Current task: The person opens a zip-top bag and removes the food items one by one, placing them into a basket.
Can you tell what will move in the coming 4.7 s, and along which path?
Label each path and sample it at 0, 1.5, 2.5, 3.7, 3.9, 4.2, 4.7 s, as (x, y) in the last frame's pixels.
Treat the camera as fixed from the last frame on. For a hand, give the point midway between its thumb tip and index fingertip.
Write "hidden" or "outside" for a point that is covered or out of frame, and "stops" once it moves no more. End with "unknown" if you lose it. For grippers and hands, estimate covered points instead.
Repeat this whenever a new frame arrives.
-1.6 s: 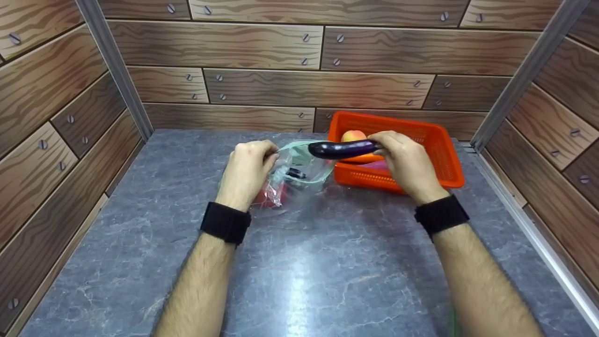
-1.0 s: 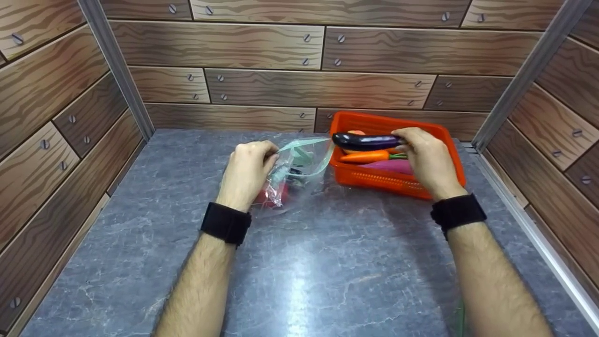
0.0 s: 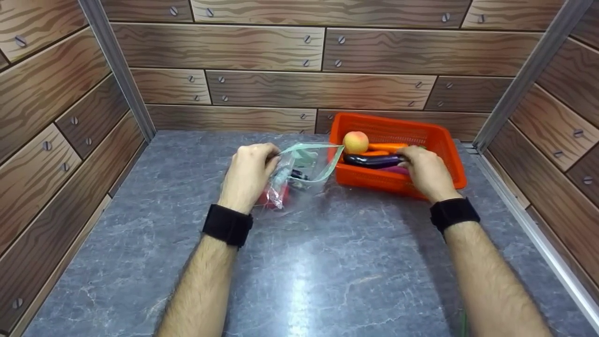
clear zip-top bag with green seal: (295, 173) (295, 174) (295, 176) (289, 179) (289, 180) stops
right hand: (402, 163) (396, 154) (358, 155) (313, 183) (311, 186) (309, 189) (308, 193)

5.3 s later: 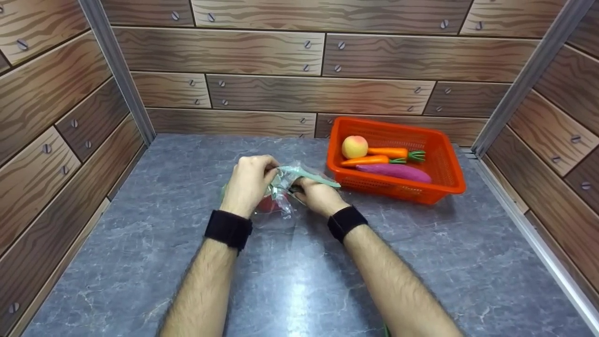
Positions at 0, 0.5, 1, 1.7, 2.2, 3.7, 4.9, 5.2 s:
clear zip-top bag with green seal: (283, 187) (280, 187) (282, 183) (282, 180) (281, 174) stops
dark purple eggplant: hidden hidden (293, 180) (297, 171) (298, 162) (316, 142) (371, 137) (374, 148)
left hand: (289, 173) (286, 172) (287, 165) (283, 152) (289, 145) (282, 131) stops
right hand: (301, 194) (303, 194) (309, 188) (319, 173) (321, 166) (355, 144) (405, 143) (407, 153)

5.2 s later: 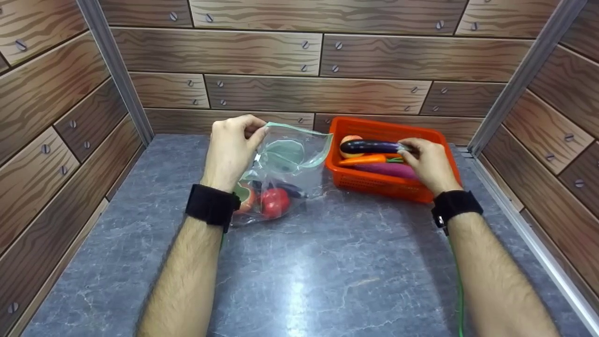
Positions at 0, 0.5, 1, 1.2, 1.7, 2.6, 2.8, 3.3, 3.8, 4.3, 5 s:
left hand: (277, 134) (279, 135) (280, 135) (280, 136) (282, 137) (286, 140) (289, 141) (296, 143) (299, 145) (293, 147) (288, 149)
right hand: (404, 152) (400, 160) (399, 164) (399, 160) (383, 142) (330, 154) (320, 157) (302, 164) (297, 183) (298, 197) (290, 207)

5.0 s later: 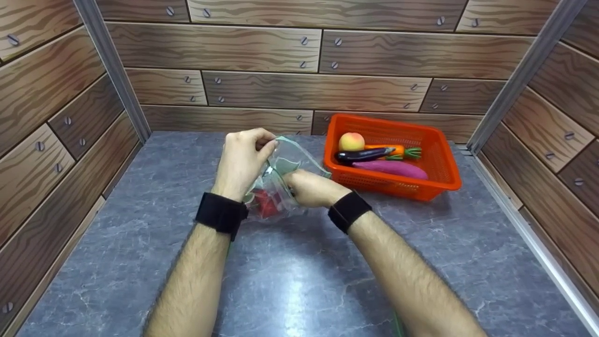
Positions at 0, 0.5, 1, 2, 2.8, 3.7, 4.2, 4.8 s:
red bell pepper: (268, 202) (268, 202) (267, 203) (286, 183) (293, 168) (319, 145) (344, 134) (368, 141)
right hand: (288, 205) (285, 211) (286, 206) (291, 189) (300, 174) (327, 152) (352, 143) (374, 148)

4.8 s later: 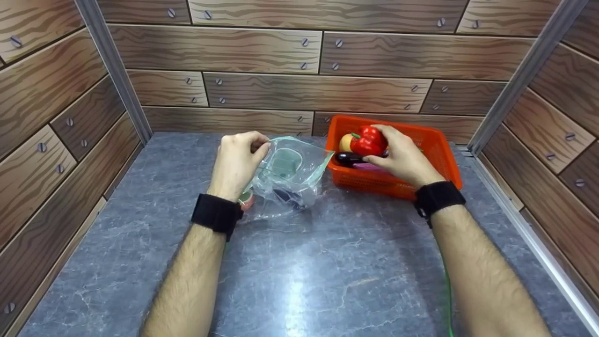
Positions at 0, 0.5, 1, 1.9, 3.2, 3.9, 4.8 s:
red bell pepper: (369, 142) (384, 150) (395, 156) (401, 164) hidden (402, 165) (402, 165)
right hand: (374, 149) (388, 155) (399, 161) (407, 167) (360, 139) (324, 153) (301, 167)

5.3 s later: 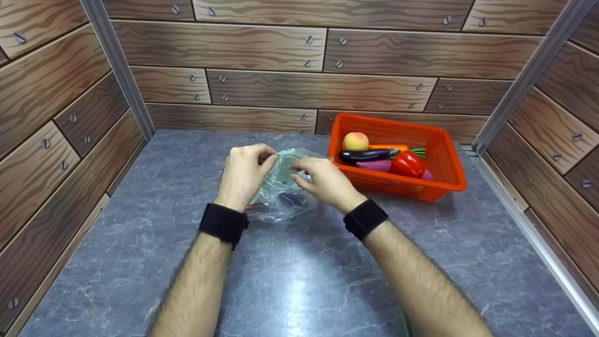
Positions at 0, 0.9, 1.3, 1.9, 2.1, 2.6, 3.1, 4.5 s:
clear zip-top bag with green seal: (281, 185) (278, 188) (278, 190) (277, 193) (276, 193) (280, 191) (281, 186) (288, 174)
slim dark eggplant: (291, 199) (292, 197) (292, 195) (293, 195) (291, 194) (293, 182) (295, 178) (309, 151)
right hand: (299, 178) (302, 200) (308, 204) (308, 205) (308, 201) (308, 189) (310, 185) (336, 153)

